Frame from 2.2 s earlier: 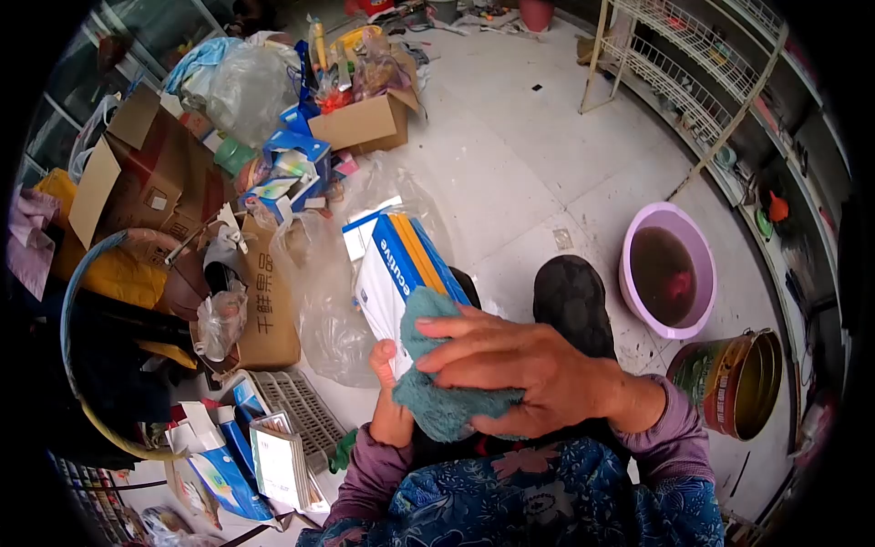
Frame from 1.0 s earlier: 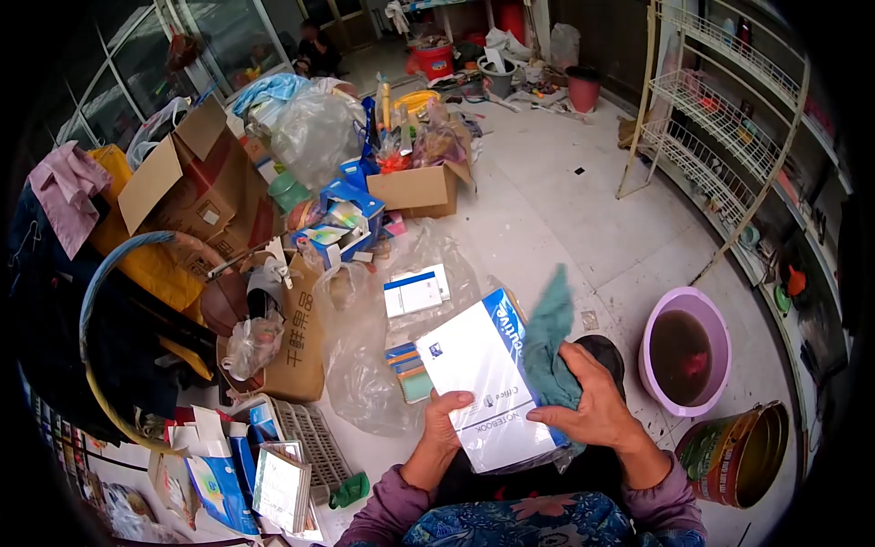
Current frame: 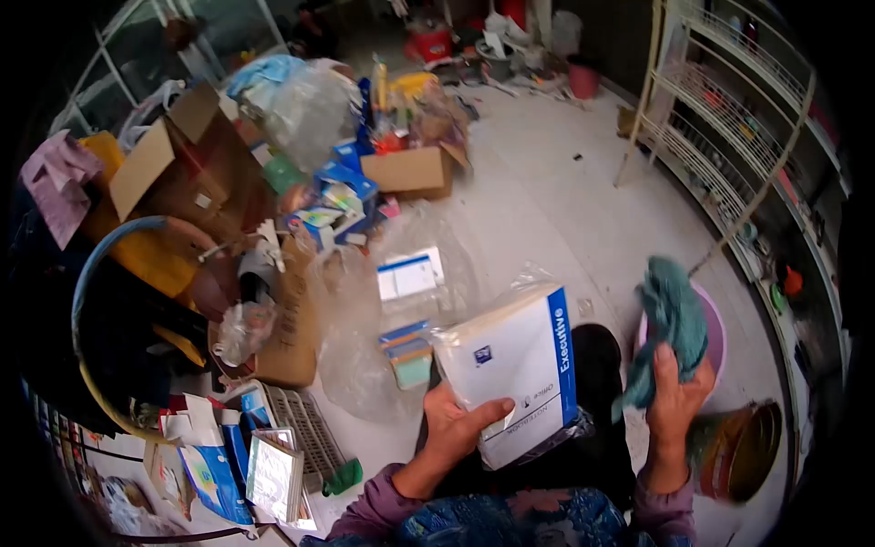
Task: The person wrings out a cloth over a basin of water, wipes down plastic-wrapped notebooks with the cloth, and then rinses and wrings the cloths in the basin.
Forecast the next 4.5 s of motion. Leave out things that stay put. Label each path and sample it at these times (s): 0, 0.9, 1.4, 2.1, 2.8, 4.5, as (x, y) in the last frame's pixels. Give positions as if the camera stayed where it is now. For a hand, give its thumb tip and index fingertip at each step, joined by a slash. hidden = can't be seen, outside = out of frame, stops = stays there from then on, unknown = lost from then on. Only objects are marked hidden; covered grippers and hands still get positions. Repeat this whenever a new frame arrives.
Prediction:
teal cloth: (669, 325) (535, 393) (592, 389) (632, 339) (488, 381) (495, 375)
plastic-wrapped pack of white and blue notebooks: (510, 372) (517, 397) (510, 385) (559, 315) (471, 345) (472, 375)
left hand: (504, 403)/(494, 370) (513, 417)/(513, 395) (475, 400)/(482, 359) (513, 379)/(478, 325) (406, 371)/(449, 342) (449, 409)/(452, 358)
right hand: (657, 352)/(662, 328) (561, 415)/(547, 394) (586, 409)/(570, 367) (589, 378)/(613, 325) (506, 414)/(498, 381) unknown

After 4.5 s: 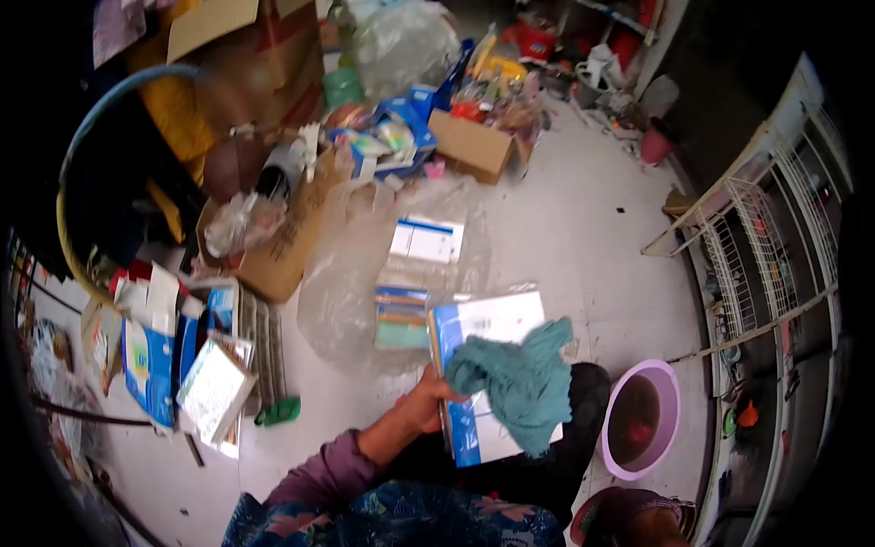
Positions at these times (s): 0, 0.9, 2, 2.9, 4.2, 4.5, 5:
teal cloth: (517, 380) (539, 374) (572, 369) (635, 392) (632, 380) (465, 407) (449, 434)
plastic-wrapped pack of white and blue notebooks: (495, 372) (495, 372) (495, 410) (495, 364) (464, 339) (460, 307) (439, 317)
left hand: (462, 397)/(478, 347) (460, 403)/(480, 352) (452, 433)/(479, 378) (464, 346)/(492, 343) (442, 322)/(480, 316) (441, 327)/(483, 322) (428, 335)/(469, 330)

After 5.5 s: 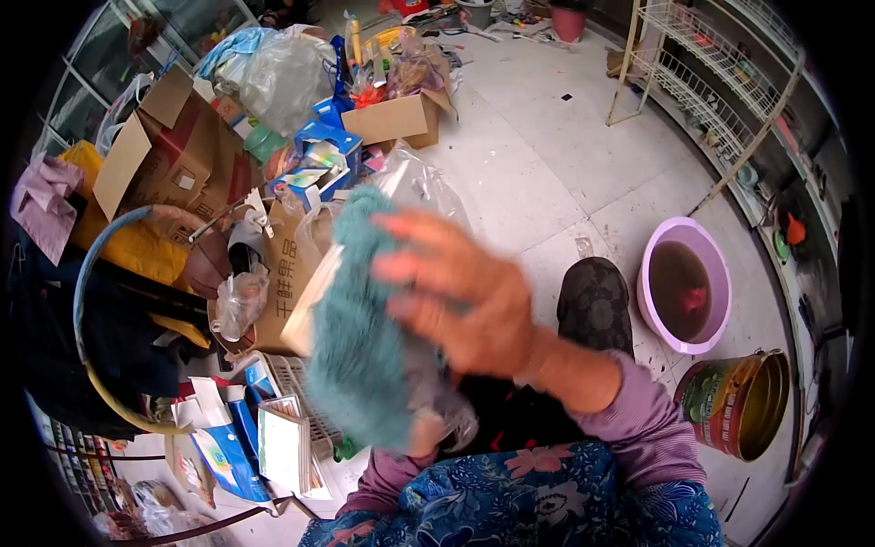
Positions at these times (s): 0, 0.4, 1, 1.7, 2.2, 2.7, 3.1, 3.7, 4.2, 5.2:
teal cloth: (358, 328) (466, 230) (459, 300) (555, 286) (581, 259) (592, 257) (575, 254) (561, 224) (564, 229) (551, 219)
plastic-wrapped pack of white and blue notebooks: (328, 308) (362, 330) (422, 307) (309, 378) (261, 459) (272, 449) (275, 446) (271, 417) stops
plastic-wrapped pack of white and blue notebooks: (392, 278) (392, 278) (392, 278) (392, 278) (392, 278) (392, 278) (392, 278) (392, 278) (408, 266) (399, 246)
left hand: (403, 312)/(424, 292) (409, 317)/(429, 309) (404, 314)/(418, 292) (296, 390)/(309, 372) (260, 475)/(261, 464) (265, 461)/(271, 450) (281, 463)/(289, 454) (402, 303)/(405, 303) (405, 296)/(396, 272) (394, 252)/(386, 242)
right hand: (422, 271)/(409, 238) (472, 213)/(469, 199) (492, 313)/(481, 295) (565, 261)/(561, 239) (592, 235)/(586, 218) (606, 235)/(598, 220) (589, 230)/(582, 212) (569, 197)/(567, 194) (577, 209)/(577, 204) (568, 201)/(568, 197)

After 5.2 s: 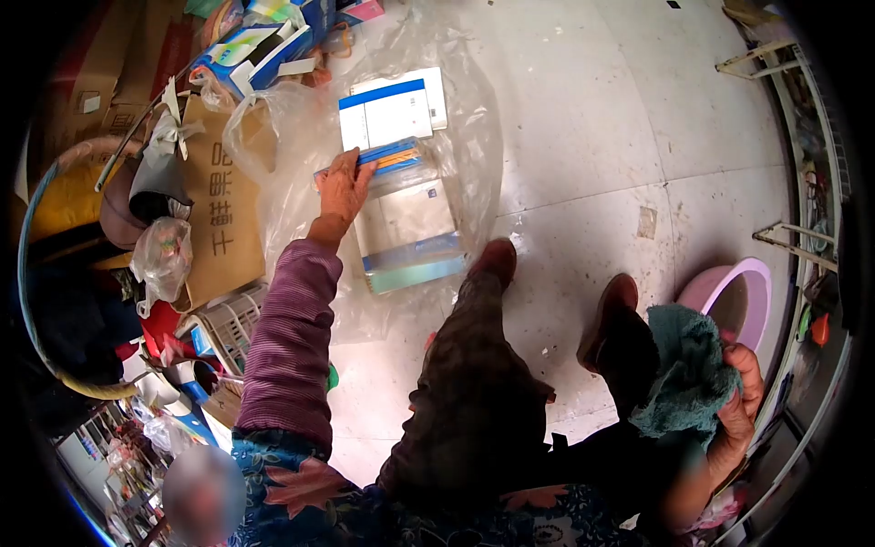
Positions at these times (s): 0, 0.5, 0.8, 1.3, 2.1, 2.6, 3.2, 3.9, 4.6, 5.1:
teal cloth: (684, 369) (698, 345) (694, 388) hidden hidden hidden (810, 356) (736, 435) (814, 377) (831, 369)
plastic-wrapped pack of white and blue notebooks: (379, 163) (380, 170) (354, 144) (592, 15) (742, 327) (750, 312) (677, 113) (717, 135) (718, 108) (832, 220)
left hand: (370, 173)/(359, 153) (371, 188)/(365, 164) (349, 153)/(334, 149) outside (757, 378)/(752, 317) (765, 381)/(762, 323) (746, 173)/(684, 76) (727, 187)/(766, 202) (774, 250)/(716, 77) (805, 209)/(736, 143)

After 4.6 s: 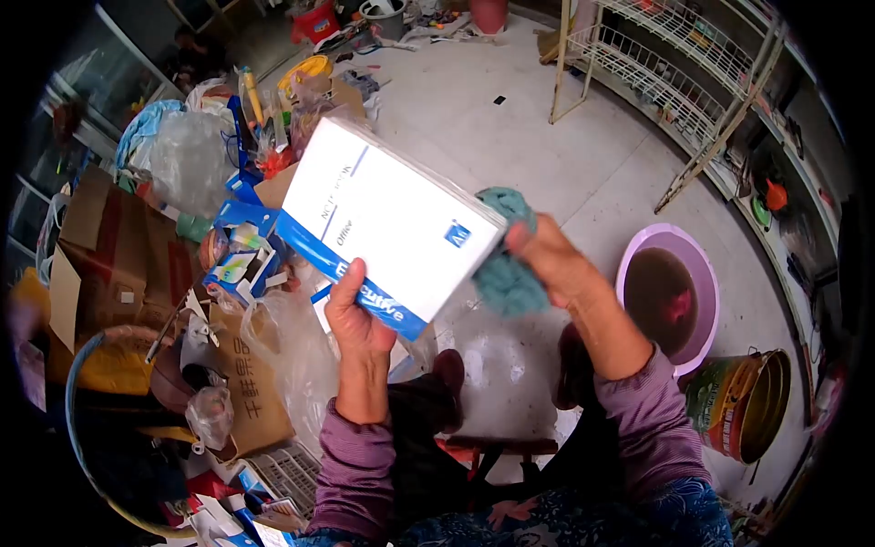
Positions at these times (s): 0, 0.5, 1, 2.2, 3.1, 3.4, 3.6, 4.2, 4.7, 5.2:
teal cloth: (509, 257) (535, 237) (435, 317) (504, 218) (390, 292) (443, 348) (440, 272) (494, 269) (473, 260) (532, 296)
plastic-wrapped pack of white and blue notebooks: (390, 226) (452, 202) (402, 254) (464, 271) (460, 264) (437, 260) (444, 264) (400, 247) (385, 240) (429, 258)
left hand: (360, 263)/(360, 230) (384, 238)/(411, 226) (324, 255)/(393, 214) (387, 253)/(461, 227) (398, 256)/(457, 233) (368, 251)/(423, 225) (373, 249)/(429, 227) (331, 251)/(371, 219) (326, 256)/(358, 226) (349, 245)/(400, 214)
right hand: (507, 222)/(474, 224) (481, 265)/(504, 227) (463, 313)/(454, 281) (497, 221)/(500, 211) (438, 329)/(393, 322) (495, 338)/(444, 333) (463, 297)/(420, 280) (538, 274)/(491, 269) (517, 276)/(486, 260) (498, 264)/(489, 238)

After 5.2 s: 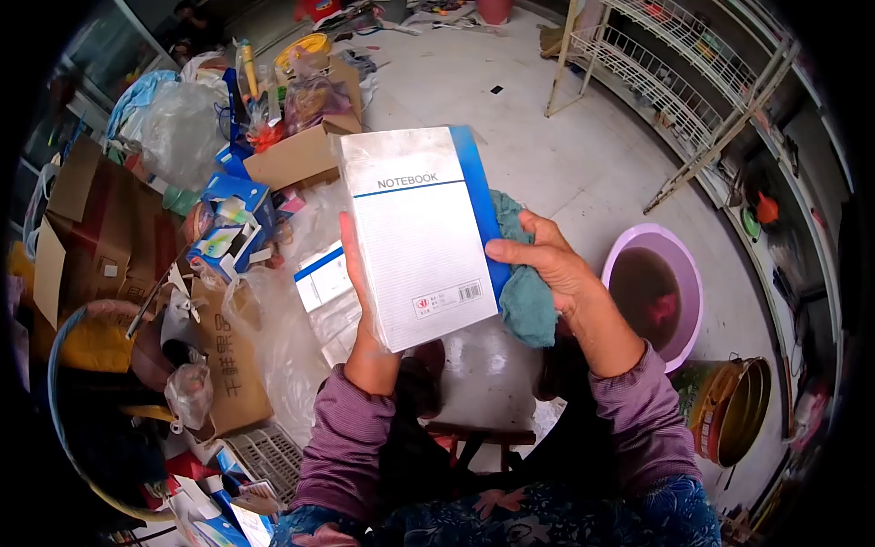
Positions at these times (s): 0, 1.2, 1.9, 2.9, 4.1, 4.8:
teal cloth: (522, 280) (486, 223) (468, 209) (447, 242) (543, 146) (403, 260)
plastic-wrapped pack of white and blue notebooks: (421, 235) (459, 249) (493, 260) (421, 223) (477, 255) (423, 209)
left hand: (340, 218)/(395, 190) (476, 288)/(469, 257) (490, 310)/(487, 279) (415, 272)/(411, 234) (407, 291)/(445, 248) (367, 251)/(384, 233)
right hand: (491, 246)/(482, 220) (482, 255)/(479, 225) (503, 220)/(498, 179) (491, 274)/(464, 231) (543, 157)/(524, 119) (406, 287)/(384, 264)

